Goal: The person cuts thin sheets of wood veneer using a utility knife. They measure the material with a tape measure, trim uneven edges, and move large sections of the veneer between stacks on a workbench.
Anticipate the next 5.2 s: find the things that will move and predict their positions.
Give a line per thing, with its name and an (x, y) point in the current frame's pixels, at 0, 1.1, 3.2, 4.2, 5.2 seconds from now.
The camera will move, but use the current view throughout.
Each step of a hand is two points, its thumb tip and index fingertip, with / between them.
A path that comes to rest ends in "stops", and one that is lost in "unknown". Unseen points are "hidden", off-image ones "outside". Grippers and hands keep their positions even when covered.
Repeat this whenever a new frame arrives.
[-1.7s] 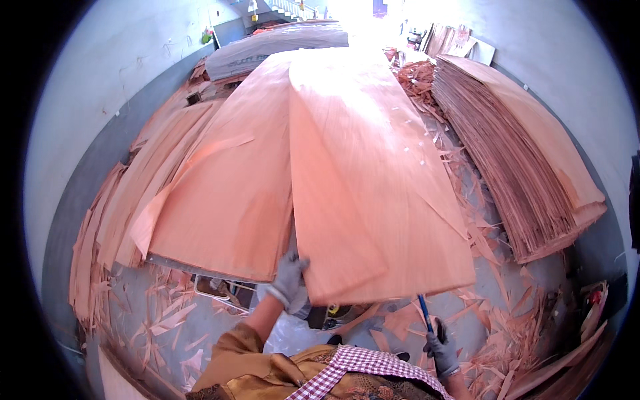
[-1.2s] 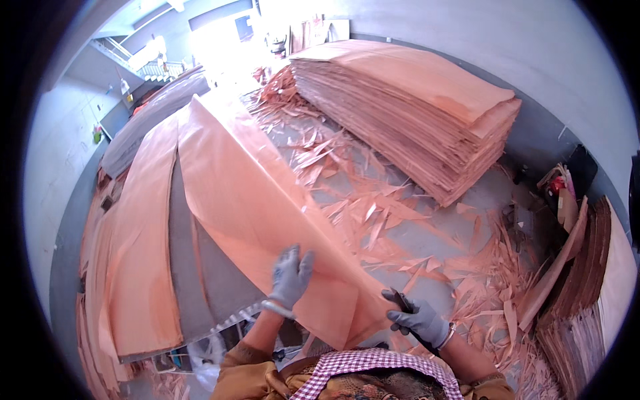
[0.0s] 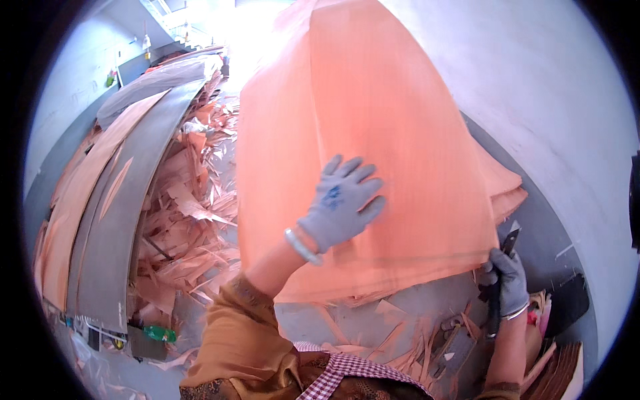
large veneer sheet: (360, 150) (382, 172) (381, 185) (388, 190) (394, 162)
long blue rod: (493, 315) (516, 204) (510, 200) (509, 204) (502, 185)
black utility knife: (509, 243) (508, 174) (498, 173) (497, 176) (509, 190)
left hand: (378, 200)/(376, 186) (393, 206)/(387, 206) (342, 243)/(345, 247) (332, 254)/(328, 252) (438, 227)/(440, 212)
right hand: (496, 252)/(493, 244) (504, 177)/(502, 177) (496, 178)/(496, 179) (494, 181)/(493, 182) (505, 195)/(508, 198)

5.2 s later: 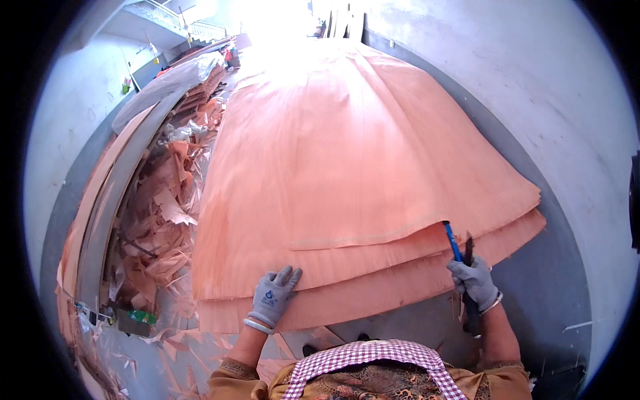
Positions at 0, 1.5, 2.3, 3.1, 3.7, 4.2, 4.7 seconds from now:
large veneer sheet: (345, 165) (70, 223) stops
long blue rod: (452, 240) (338, 115) (90, 284) (86, 269) (96, 262) (89, 279) (82, 278)
black utility knife: (468, 252) (420, 191) (121, 328) (95, 264) (106, 217) (142, 242) (92, 242)
leaf-shaped veneer scrap: hidden (104, 208) (104, 208) (104, 208) (106, 213) (140, 227) hidden
left hand: (293, 294)/(298, 273) (273, 333)/(267, 313) (133, 349)/(137, 348) (104, 352)/(104, 351) (94, 326)/(94, 326) (99, 348)/(99, 346) (88, 345)/(88, 344)
right hand: (452, 264)/(459, 270) (407, 205)/(412, 209) (120, 333)/(123, 334) (97, 269)/(98, 271) (107, 219)/(106, 222) (142, 235)/(139, 238) (94, 247)/(94, 247)

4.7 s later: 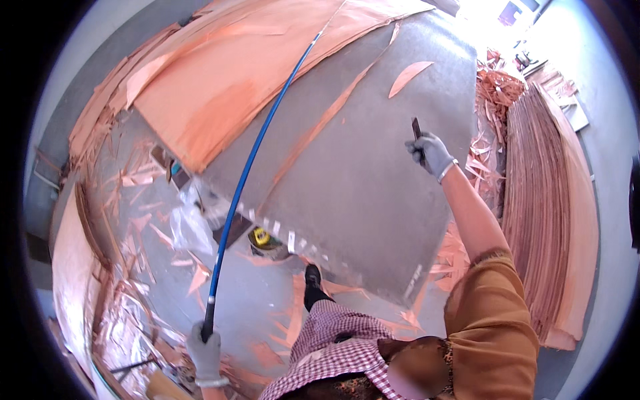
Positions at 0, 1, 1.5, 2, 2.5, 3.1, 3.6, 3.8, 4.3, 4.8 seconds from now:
large cracked veneer sheet: (245, 65) (245, 65) (245, 65) (245, 65) (245, 65) (245, 65) (245, 65) (245, 65) (273, 65) (266, 70)
long blue rod: (258, 145) (215, 101) (183, 93) (176, 92) (192, 91) (183, 90) (210, 59) (222, 49) (158, 138) (151, 146)
black utility knife: (416, 130) (447, 257) (292, 163) (245, 151) (229, 154) (210, 146) (188, 126) (204, 121) (160, 59) (183, 76)
long thin veneer strip: (328, 115) (328, 115) (314, 98) (262, 94) (247, 87) stops
left hand: (212, 336)/(208, 327) (164, 213)/(168, 207) (138, 195)/(143, 190) (137, 173)/(144, 170) (144, 175)/(150, 174) (142, 163)/(155, 154) (179, 147)/(185, 144) (183, 153)/(191, 139) (139, 174)/(140, 148) (143, 160)/(154, 144)
right hand: (414, 142)/(411, 140) (431, 265)/(431, 269) (279, 173)/(288, 175) (236, 160)/(247, 164) (218, 163)/(221, 171) (199, 156)/(202, 160) (176, 130)/(188, 131) (187, 129)/(201, 127) (152, 72)/(161, 64) (169, 86)/(178, 88)

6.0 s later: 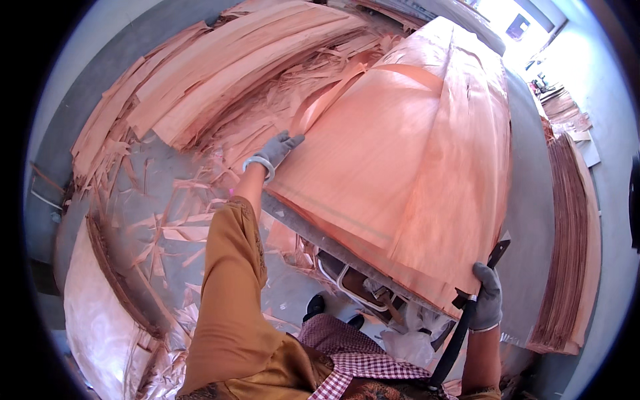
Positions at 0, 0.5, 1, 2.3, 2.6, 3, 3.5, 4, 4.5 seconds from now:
large cracked veneer sheet: (400, 150) (409, 144) (430, 108) (471, 174) (468, 177) (481, 193) (477, 226) stops
long blue rod: (455, 340) (470, 338) (549, 316) (495, 369) (498, 349) (519, 352) (540, 286) (520, 274) (518, 262)
black utility knife: (497, 254) (521, 219) (590, 187) (526, 332) (496, 353) (513, 365) (495, 375) (505, 330) (494, 338)
long curled veneer strip: (325, 98) (312, 89) (324, 121) (459, 252) (447, 245) (446, 239) (457, 235) (488, 96) (519, 142)
left hand: (302, 143)/(289, 139) (280, 126)/(277, 126) (285, 187)/(276, 167) (445, 308)/(456, 293) (436, 282)/(446, 270) (431, 281)/(446, 268) (438, 280)/(449, 271) (524, 157)/(525, 143) (489, 311)/(490, 307)
right hand: (479, 269)/(472, 258) (500, 244)/(496, 228) (583, 202)/(574, 190) (518, 336)/(516, 331) (490, 354)/(487, 354) (508, 364)/(507, 363) (490, 374)/(491, 371) (502, 338)/(498, 334) (490, 339)/(489, 335)

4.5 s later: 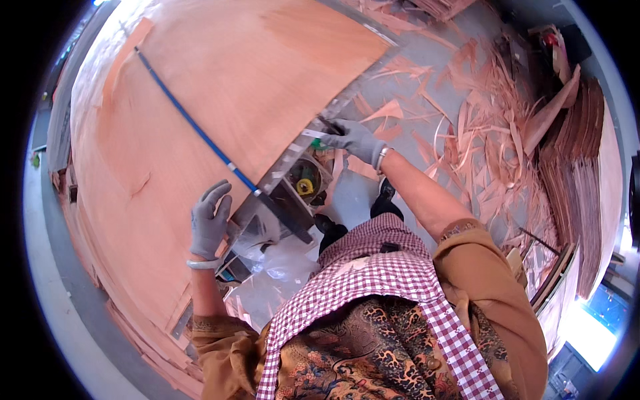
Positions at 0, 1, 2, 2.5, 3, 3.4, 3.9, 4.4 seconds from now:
black utility knife: (331, 127) (475, 45) (423, 88) (411, 99) (393, 121) (411, 43) outside outside
small white tape piece: (313, 133) (457, 41) hidden hidden hidden hidden hidden hidden
triangular veneer scrap: hidden hidden (374, 92) (374, 92) (373, 103) (387, 46) outside outside
left hand: (226, 198)/(226, 188) (453, 43)/(451, 45) (326, 43)/(303, 37) (333, 45)/(309, 45) (334, 43)/(311, 42) (324, 45)/(299, 47) (340, 48)/(313, 41) (314, 5)/(300, 14)
right hand: (324, 141)/(324, 134) (477, 51)/(464, 47) (500, 51)/(496, 54) (416, 96)/(411, 100) (394, 113)/(393, 115) (416, 48)/(414, 51) outside outside

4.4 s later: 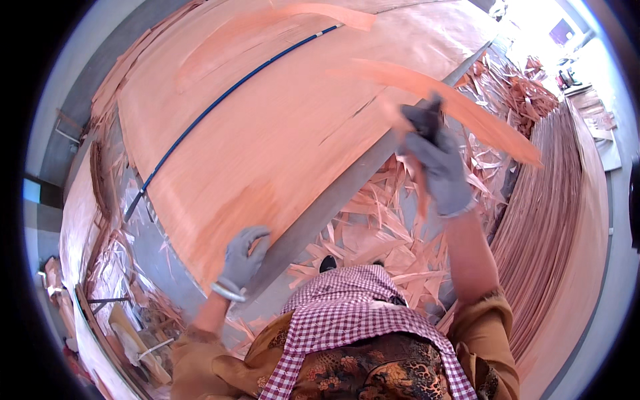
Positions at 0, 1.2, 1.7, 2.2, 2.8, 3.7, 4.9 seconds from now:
black utility knife: (428, 115) (358, 48) (379, 70) (386, 68) (336, 130) (377, 71) (404, 78)
triangular veneer scrap: (440, 100) (341, 81) (351, 107) (370, 91) (371, 83) stops
left hand: (268, 247)/(265, 231) (271, 164)/(274, 165) (222, 236)/(217, 234) (349, 146)/(329, 141) (326, 144)/(317, 140) (342, 128)/(317, 141) (339, 129)/(313, 141)
right hand: (413, 138)/(404, 115) (357, 59)/(356, 58) (377, 80)/(380, 79) (385, 76)/(385, 76) (347, 128)/(349, 121) (388, 69)/(388, 66) (411, 80)/(411, 81)

